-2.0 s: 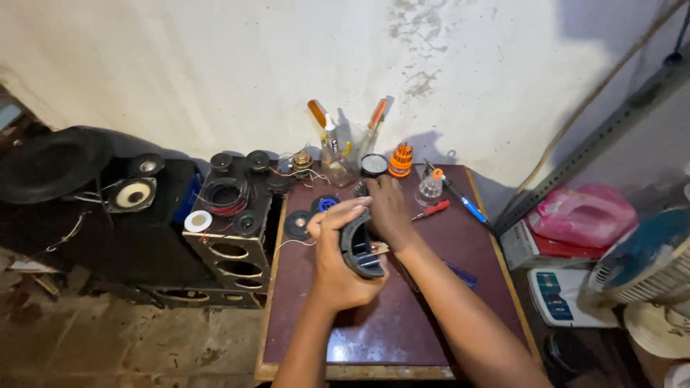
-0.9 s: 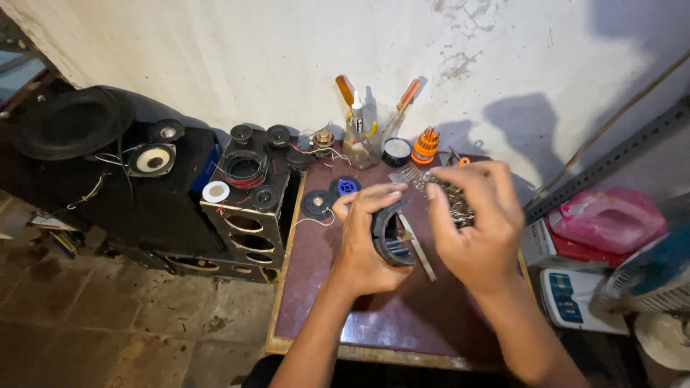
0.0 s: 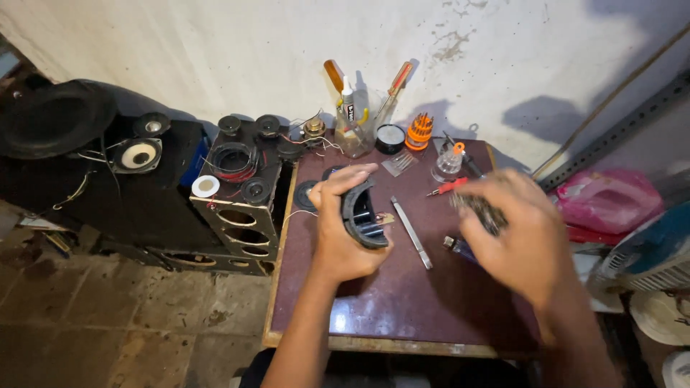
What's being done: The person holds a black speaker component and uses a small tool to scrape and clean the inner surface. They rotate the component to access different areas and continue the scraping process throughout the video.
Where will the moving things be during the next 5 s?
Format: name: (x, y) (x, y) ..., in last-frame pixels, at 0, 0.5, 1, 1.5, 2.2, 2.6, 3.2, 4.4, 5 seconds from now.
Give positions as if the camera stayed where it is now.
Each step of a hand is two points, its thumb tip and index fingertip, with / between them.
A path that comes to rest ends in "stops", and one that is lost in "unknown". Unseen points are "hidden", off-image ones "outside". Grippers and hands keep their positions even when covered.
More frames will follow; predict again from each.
black curved plastic speaker housing: (362, 216) (373, 218) (374, 224) (374, 224) (385, 231) (388, 232) stops
clump of metal screws: (480, 210) (390, 193) (385, 204) (385, 204) hidden hidden hidden hidden hidden
slim metal utility knife: (411, 232) (411, 232) (403, 217) (411, 224) (399, 251) stops
left hand: (384, 229)/(365, 180) (396, 232)/(378, 184) (395, 231)/(382, 188) (394, 235)/(384, 186) (410, 238)/(396, 195) (401, 229)/(402, 198) (409, 238)/(404, 196) (409, 236)/(405, 197) (402, 234)/(406, 199)
right hand: (468, 208)/(458, 190) (379, 200)/(380, 168) (410, 221)/(421, 218) (435, 236)/(422, 222) (416, 261)/(403, 246) (415, 262)/(405, 250) (411, 261)/(402, 245) (411, 257)/(404, 245) (407, 257)/(406, 247)

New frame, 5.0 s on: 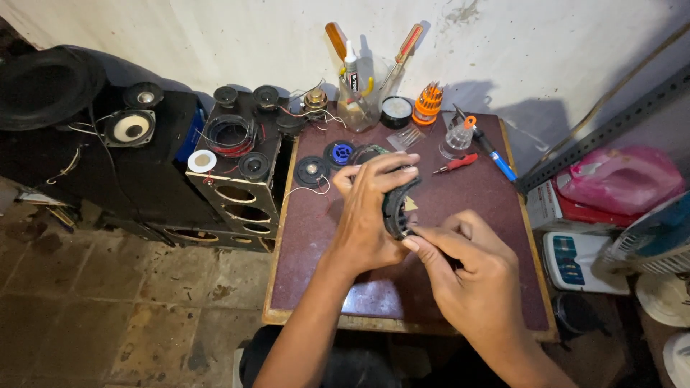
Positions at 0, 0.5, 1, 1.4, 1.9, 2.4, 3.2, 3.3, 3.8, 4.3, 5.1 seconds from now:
black curved plastic speaker housing: (397, 210) (398, 209) (398, 209) (396, 209) (396, 210) (397, 210) (399, 211) (399, 211) (402, 213) (406, 216) (410, 217)
slim metal utility knife: (411, 234) (417, 229) (420, 231) (464, 247) (443, 238) (464, 243) (469, 240) (469, 240) (462, 242) (458, 244) (459, 247)
left hand: (408, 212)/(414, 174) (412, 211)/(417, 175) (413, 212)/(416, 172) (418, 212)/(412, 171) (417, 215)/(412, 172) (416, 214)/(412, 173) (416, 213)/(416, 172) (423, 218)/(417, 173) (424, 219)/(422, 178) (431, 227)/(426, 181) (429, 216)/(434, 182)
right hand: (412, 237)/(412, 227) (411, 229)/(414, 234) (416, 231)/(418, 240) (427, 242)/(426, 245) (441, 239)/(438, 232) (436, 242)/(432, 231) (438, 240)/(433, 233) (435, 241)/(431, 233) (429, 242)/(430, 242) (429, 242)/(433, 244) (435, 245)/(434, 247)

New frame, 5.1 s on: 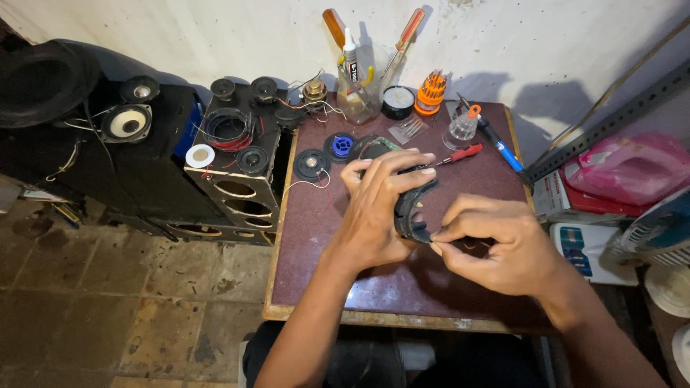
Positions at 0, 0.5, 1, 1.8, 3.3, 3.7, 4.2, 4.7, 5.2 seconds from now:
black curved plastic speaker housing: (410, 212) (401, 205) stops
slim metal utility knife: (461, 244) (449, 223) (442, 233) stops
left hand: (430, 211)/(434, 176) (422, 202)/(414, 166) (423, 197)/(415, 166) (420, 195)/(412, 163) (424, 194)/(414, 163) (425, 194)/(415, 164) (427, 195)/(414, 162) (427, 195)/(416, 162) (424, 193)/(410, 160)
right hand: (436, 241)/(435, 243) (455, 232)/(443, 217) (439, 239)/(444, 231) (430, 240)/(440, 234) (434, 236)/(442, 236) (437, 236)/(441, 241) (434, 236)/(437, 239) (433, 235)/(436, 238) (429, 239)/(442, 230)

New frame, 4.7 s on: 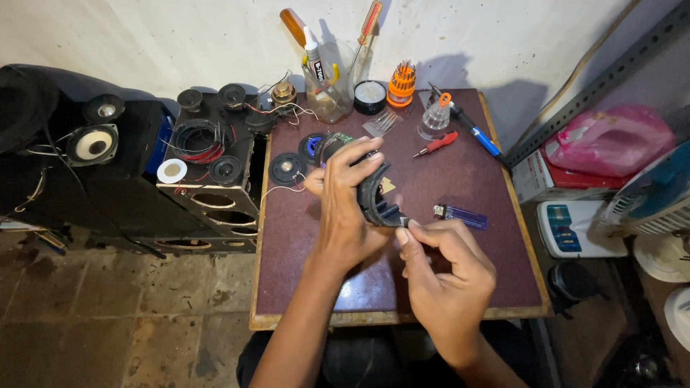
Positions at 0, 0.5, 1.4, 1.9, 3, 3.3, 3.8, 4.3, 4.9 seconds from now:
black curved plastic speaker housing: (375, 199) (373, 199) (364, 199) (375, 208) (379, 209) (392, 215) (398, 223) (400, 225) (407, 227)
slim metal utility knife: (409, 226) (410, 226) (442, 228) (441, 238) (414, 258) (426, 265) (422, 266) (426, 268) (445, 265)
left hand: (396, 190)/(379, 158) (395, 189)/(373, 158) (409, 206)/(367, 157) (405, 211)/(388, 169) (403, 212)/(389, 172) (389, 222)/(416, 183) (400, 230)/(417, 195) (404, 231)/(420, 195) (412, 234)/(420, 195)
right hand: (405, 231)/(409, 234) (403, 234)/(416, 224) (404, 222)/(397, 206) (406, 230)/(413, 224) (406, 240)/(404, 238) (413, 246)/(414, 243) (412, 248)/(411, 246) (412, 254)/(411, 247) (434, 250)/(430, 245)

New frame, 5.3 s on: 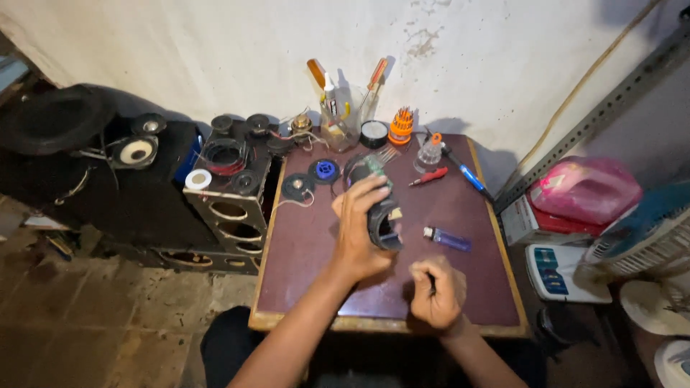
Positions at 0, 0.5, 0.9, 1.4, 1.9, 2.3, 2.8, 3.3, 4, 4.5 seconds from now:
black curved plastic speaker housing: (384, 225) (384, 227) (384, 229) (378, 199) (371, 185) (373, 191) (387, 205) (378, 200) stops
slim metal utility knife: (431, 283) (423, 275) (429, 266) (425, 228) (429, 197) (427, 214) (426, 211) (428, 193) (412, 217) (409, 227)
left hand: (398, 223)/(385, 192) (402, 226)/(388, 193) (405, 222)/(383, 200) (404, 210)/(369, 167) (401, 202)/(360, 155) (406, 212)/(367, 156) (410, 215)/(393, 170) (407, 213)/(381, 165) (411, 211)/(378, 164) (412, 209)/(380, 169)
right hand: (421, 273)/(414, 269) (402, 257)/(406, 244) (399, 247)/(408, 250) (392, 213)/(399, 210) (407, 186)/(402, 187) (388, 211)/(386, 203) (396, 210)/(392, 212) (429, 183)/(405, 186) (418, 222)/(412, 215) (413, 233)/(410, 226)

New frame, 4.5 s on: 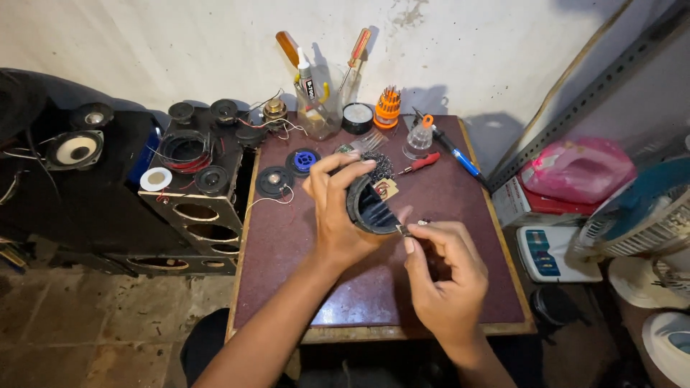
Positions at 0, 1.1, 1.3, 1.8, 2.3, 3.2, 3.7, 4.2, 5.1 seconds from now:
black curved plastic speaker housing: (372, 206) (372, 208) (371, 207) (392, 215) stops
slim metal utility knife: (406, 233) (401, 234) (400, 231) (421, 232) (401, 241) (414, 231) (418, 230) (416, 230) (424, 231)
left hand: (409, 210)/(369, 165) (411, 203)/(363, 170) (414, 207)/(357, 167) (414, 220)/(392, 178) (412, 226)/(386, 176) (416, 220)/(385, 176) stops
right hand: (412, 240)/(408, 232) (405, 243)/(406, 233) (405, 240)/(404, 230) (422, 243)/(422, 237) (403, 249)/(404, 242) (415, 241)/(416, 236) (421, 239)/(419, 233) (418, 240)/(419, 233) (428, 240)/(429, 233)

